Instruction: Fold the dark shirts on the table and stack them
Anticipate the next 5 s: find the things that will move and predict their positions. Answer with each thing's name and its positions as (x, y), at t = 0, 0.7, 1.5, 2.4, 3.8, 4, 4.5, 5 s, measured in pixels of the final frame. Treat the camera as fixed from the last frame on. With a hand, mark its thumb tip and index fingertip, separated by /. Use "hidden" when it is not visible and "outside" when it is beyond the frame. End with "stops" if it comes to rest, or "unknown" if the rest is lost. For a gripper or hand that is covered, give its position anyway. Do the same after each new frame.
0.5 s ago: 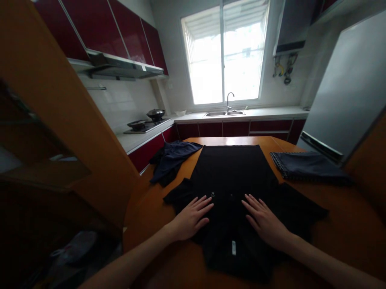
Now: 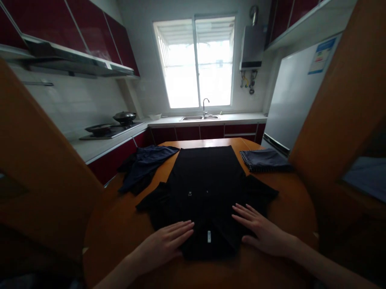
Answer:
black polo shirt: (207, 188) (208, 196) stops
left hand: (182, 251)/(198, 231) (162, 223)/(169, 212) (140, 200)/(138, 197) (189, 197)/(179, 187) (187, 195)/(184, 186) (199, 202)/(200, 190) (205, 195)/(205, 185) (198, 181)/(192, 174)
right hand: (243, 240)/(231, 219) (243, 239)/(240, 246) outside/(176, 260) (224, 190)/(229, 180) (261, 187)/(259, 183) (223, 203)/(221, 190) (224, 195)/(226, 183) (224, 177)/(229, 170)

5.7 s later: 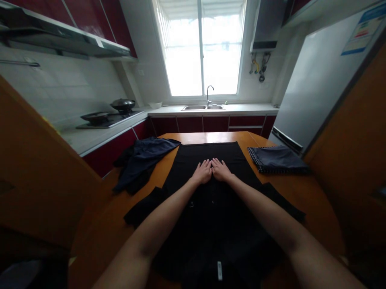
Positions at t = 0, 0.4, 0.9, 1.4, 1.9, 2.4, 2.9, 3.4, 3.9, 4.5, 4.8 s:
left hand: (210, 168)/(209, 161) (190, 156)/(186, 151) (193, 149)/(189, 145) (205, 174)/(205, 163) (207, 223)/(212, 204) (195, 288)/(205, 245) outside/(205, 255) (218, 269)/(226, 243) (233, 237)/(240, 222) (253, 215)/(255, 202) (244, 189)/(246, 187)
right hand: (213, 166)/(213, 159) (229, 153)/(231, 148) (222, 147)/(225, 144) (214, 168)/(212, 160) (223, 215)/(216, 199) (252, 244)/(240, 222) (256, 270)/(242, 244) outside/(228, 258) (285, 215)/(277, 203) (290, 205)/(292, 205) (263, 190)/(262, 189)

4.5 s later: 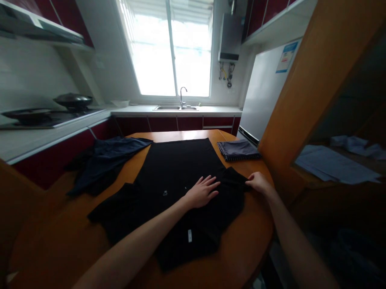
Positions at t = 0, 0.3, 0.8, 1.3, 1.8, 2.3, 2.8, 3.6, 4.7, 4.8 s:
left hand: (218, 193)/(221, 183) (211, 174)/(214, 173) (211, 183)/(213, 178) (211, 181)/(214, 175) (233, 223)/(240, 201) (235, 236)/(249, 219) (222, 168)/(220, 166) (221, 168)/(224, 167) (223, 171)/(229, 166) (224, 171)/(228, 165)
right hand: (246, 183)/(248, 182) (226, 173)/(226, 173) (221, 164)/(218, 165) (222, 166)/(223, 169) (226, 161)/(224, 164) (222, 166)/(223, 167) (229, 163)/(226, 164) (229, 164)/(226, 165) (212, 189)/(219, 177) (216, 195)/(220, 180)

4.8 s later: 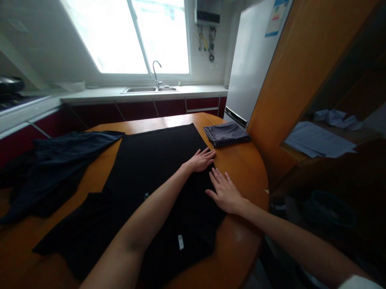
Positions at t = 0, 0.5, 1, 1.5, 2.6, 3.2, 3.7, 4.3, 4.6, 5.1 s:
left hand: (213, 161)/(217, 153) (215, 160)/(217, 151) (224, 175)/(222, 162) (212, 165)/(209, 155) (223, 187)/(219, 170) (218, 169)/(213, 157) (221, 171)/(217, 159) (161, 176)/(163, 163) (71, 214)/(61, 208) (69, 230)/(61, 236)
right hand: (206, 190)/(210, 172) (241, 206)/(233, 194) (231, 214)/(225, 194) (232, 218)/(226, 198) (233, 217)/(226, 199) unknown

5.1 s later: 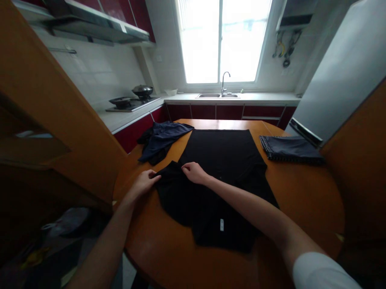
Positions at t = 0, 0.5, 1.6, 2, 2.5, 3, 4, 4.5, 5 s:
left hand: (162, 175)/(158, 176) (202, 181)/(202, 174) (181, 162)/(182, 163) (180, 161)/(185, 157) (189, 167)/(187, 159) (192, 172)/(192, 162) (188, 169)/(188, 159) (183, 196)/(188, 180) (195, 172)/(199, 162)
right hand: (183, 169)/(179, 171) (192, 156)/(192, 162) (194, 169)/(192, 166) (195, 170)/(192, 167) (194, 169)/(192, 168) (194, 169)/(193, 169) (195, 169)/(193, 168) (195, 168)/(192, 166) (251, 157)/(245, 150)

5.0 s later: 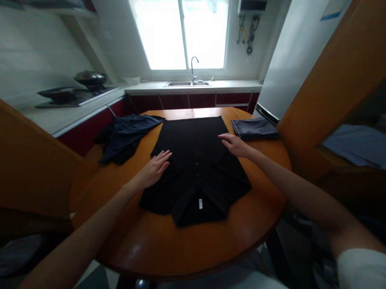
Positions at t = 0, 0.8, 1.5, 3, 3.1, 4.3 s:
left hand: (169, 163)/(173, 154) (176, 165)/(169, 154) (176, 166)/(168, 155) (182, 178)/(188, 165) (181, 176)/(186, 163) (139, 149)/(144, 145)
right hand: (222, 141)/(216, 136) (216, 164)/(219, 151) (220, 159)/(226, 148) (215, 164)/(219, 152) (215, 165)/(219, 152) (240, 142)/(240, 134)

